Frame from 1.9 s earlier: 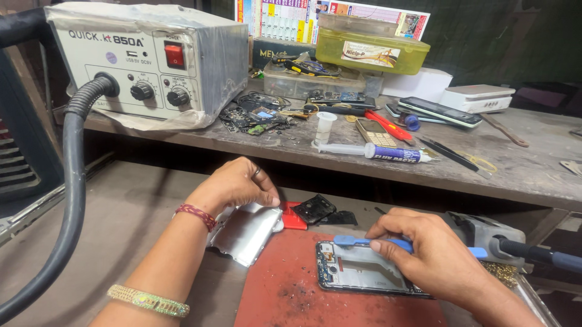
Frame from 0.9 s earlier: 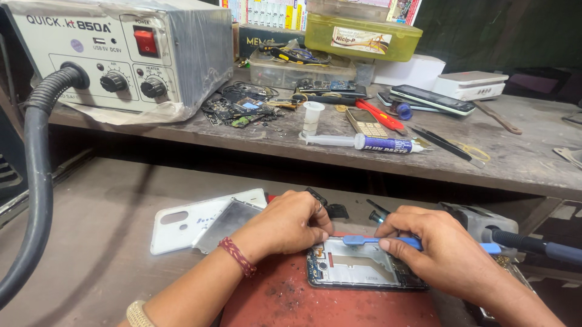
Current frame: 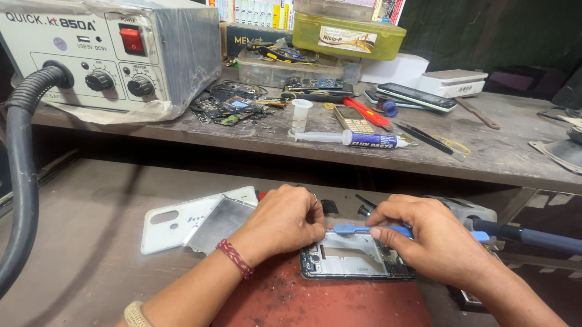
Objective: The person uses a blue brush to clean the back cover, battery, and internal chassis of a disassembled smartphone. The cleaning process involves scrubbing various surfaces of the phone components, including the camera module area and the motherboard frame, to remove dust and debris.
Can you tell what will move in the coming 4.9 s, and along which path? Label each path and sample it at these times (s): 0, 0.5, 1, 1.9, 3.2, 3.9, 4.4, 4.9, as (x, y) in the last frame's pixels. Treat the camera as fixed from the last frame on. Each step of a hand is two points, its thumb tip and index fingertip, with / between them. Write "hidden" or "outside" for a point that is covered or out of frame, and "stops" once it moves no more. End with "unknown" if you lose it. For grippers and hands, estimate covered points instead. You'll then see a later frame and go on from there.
blue toothbrush: (400, 233) (390, 221) (371, 221) (361, 230) (358, 242) (366, 243) stops
left hand: (317, 229)/(315, 227) (312, 209)/(327, 206) (300, 220)/(324, 199) (301, 225)/(325, 204) (308, 233)/(323, 220) (307, 233)/(323, 221) (308, 233)/(324, 225) (303, 234)/(325, 223)
right hand: (371, 236)/(371, 221) (361, 227)/(362, 219) (348, 230)/(341, 217) (344, 239)/(339, 233) (339, 255)/(330, 249) (347, 257)/(336, 250) (354, 250)/(345, 245) (351, 252)/(342, 247)

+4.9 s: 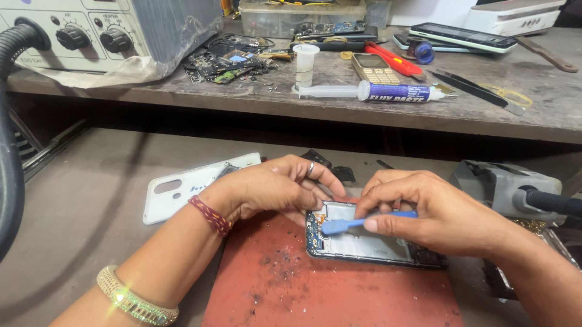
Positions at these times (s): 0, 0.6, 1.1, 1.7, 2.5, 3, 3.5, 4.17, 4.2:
blue toothbrush: (391, 216) (395, 210) (389, 193) (398, 197) (396, 202) (390, 208) stops
left hand: (313, 208)/(339, 196) (321, 204)/(341, 200) (322, 205)/(339, 206) (317, 196)/(336, 199) (319, 197)/(339, 198) (320, 195)/(337, 193) (323, 191)/(341, 187) stops
right hand: (369, 230)/(359, 224) (375, 220)/(365, 215) (388, 202)/(366, 195) (387, 205)/(363, 193) (379, 212)/(356, 200) (381, 218)/(357, 205) stops

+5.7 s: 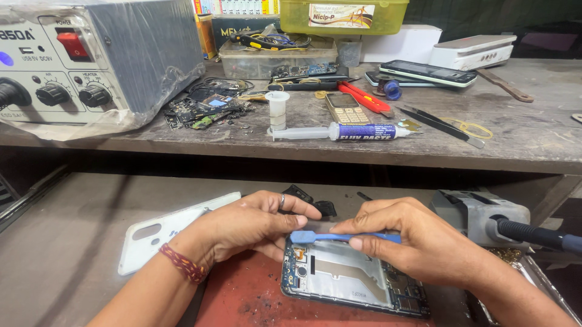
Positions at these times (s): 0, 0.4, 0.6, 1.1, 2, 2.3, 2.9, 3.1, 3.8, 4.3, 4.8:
blue toothbrush: (364, 237) (364, 245) (364, 237) (363, 238) (368, 243) (372, 248) (370, 258) (369, 259) (374, 239) (378, 237) (381, 228)
open smartphone chassis: (351, 275) (351, 276) (351, 275) (352, 277) (352, 277) (352, 278) (351, 278) (352, 278) (351, 278) (347, 275) (338, 270)
left hand: (305, 221)/(319, 219) (306, 221)/(318, 221) (306, 220)/(319, 219) (305, 221)/(318, 219) (305, 230)/(319, 218) (305, 231)/(319, 218) (304, 232)/(318, 219) (304, 232)/(318, 218) (303, 234)/(320, 221) (301, 222)/(315, 215) (296, 220)/(312, 206)
right hand: (351, 247)/(329, 234) (351, 257)/(325, 242) (355, 247)/(329, 231) (357, 249)/(330, 233) (362, 256)/(337, 244) (361, 263)/(338, 251) (359, 275)/(338, 267) (365, 277)/(340, 266) (360, 251)/(336, 238) (366, 252)/(341, 237) (367, 234)/(348, 227)

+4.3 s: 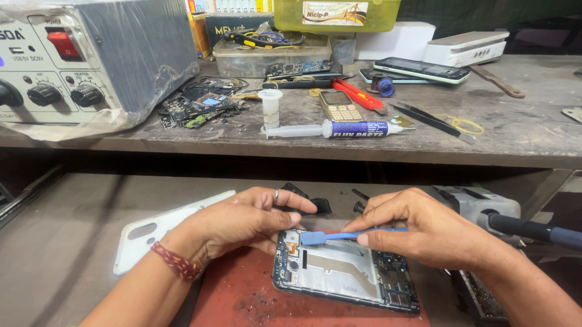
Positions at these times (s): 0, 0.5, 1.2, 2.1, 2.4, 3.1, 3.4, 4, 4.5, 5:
blue toothbrush: (373, 233) (376, 223) (376, 227) (365, 216) (359, 223) (363, 211) (367, 221) (364, 226) (360, 230) (352, 246)
open smartphone chassis: (343, 271) (334, 266) (338, 267) (321, 266) (330, 263) (328, 233) (315, 262) (312, 262) (312, 262) (309, 268)
left hand: (297, 219)/(311, 212) (292, 217)/(307, 203) (290, 221)/(304, 204) (288, 212)/(305, 197) (288, 233)/(309, 188) (288, 226)/(315, 190) (295, 219)/(314, 206) (290, 204)/(310, 206) (287, 201)/(307, 208) (291, 206)/(307, 214)
right hand: (361, 247)/(337, 233) (363, 230)/(343, 223) (363, 236)/(343, 226) (358, 224)/(340, 214) (354, 230)/(338, 229) (362, 214)/(343, 218) (361, 229)/(344, 226) (348, 236)/(338, 221) (346, 242)/(334, 230) (341, 263)/(327, 249)

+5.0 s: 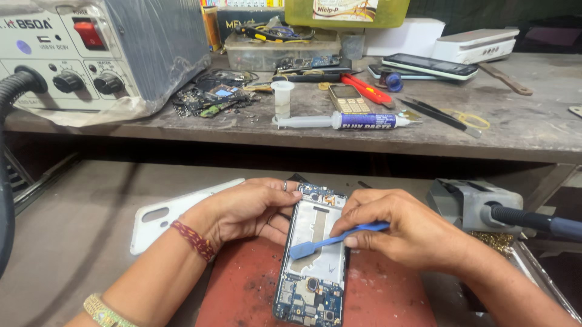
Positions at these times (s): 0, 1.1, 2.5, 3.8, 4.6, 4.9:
blue toothbrush: (356, 231) (348, 237) (375, 210) (362, 233) (384, 204) (370, 228)
open smartphone chassis: (315, 253) (313, 256) (305, 254) (303, 250) (296, 243) (298, 241)
left hand: (299, 193)/(313, 202) (306, 211)/(316, 186) (301, 205)/(318, 194) (300, 200)/(314, 200) (293, 192)/(306, 195) (295, 190)/(305, 195)
right hand: (346, 247)/(332, 233) (343, 255)/(329, 239) (367, 224)/(349, 209) (356, 253)/(339, 238) (372, 214)/(357, 201) (359, 245)/(346, 233)

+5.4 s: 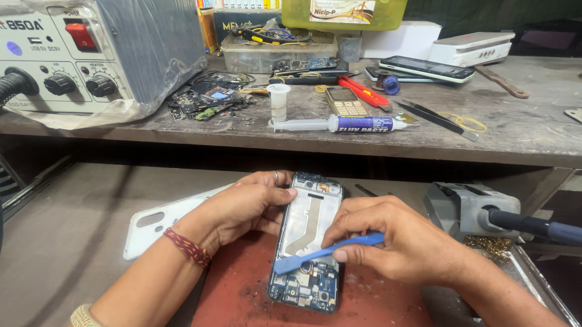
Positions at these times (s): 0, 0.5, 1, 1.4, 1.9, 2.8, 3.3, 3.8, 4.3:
blue toothbrush: (346, 244) (364, 202) (378, 198) (377, 205) (369, 215) (382, 218) (390, 228) (390, 231) (392, 246)
open smartphone chassis: (308, 239) (293, 238) (349, 244) (358, 255) (356, 269) (351, 268) stops
left hand: (295, 191)/(303, 190) (290, 189)/(304, 181) (312, 202)/(322, 181) (293, 177)/(300, 171) (303, 206)/(308, 196) (303, 199)/(304, 193) (299, 198)/(302, 192) (302, 199)/(303, 193) (290, 191)/(289, 186)
right hand: (335, 265)/(328, 247) (358, 205)/(350, 191) (354, 204)/(347, 194) (357, 221)/(347, 216) (347, 230)/(342, 223) (370, 220)/(372, 210) (376, 225)/(377, 213) (376, 226)/(381, 219) (369, 225)/(373, 207)

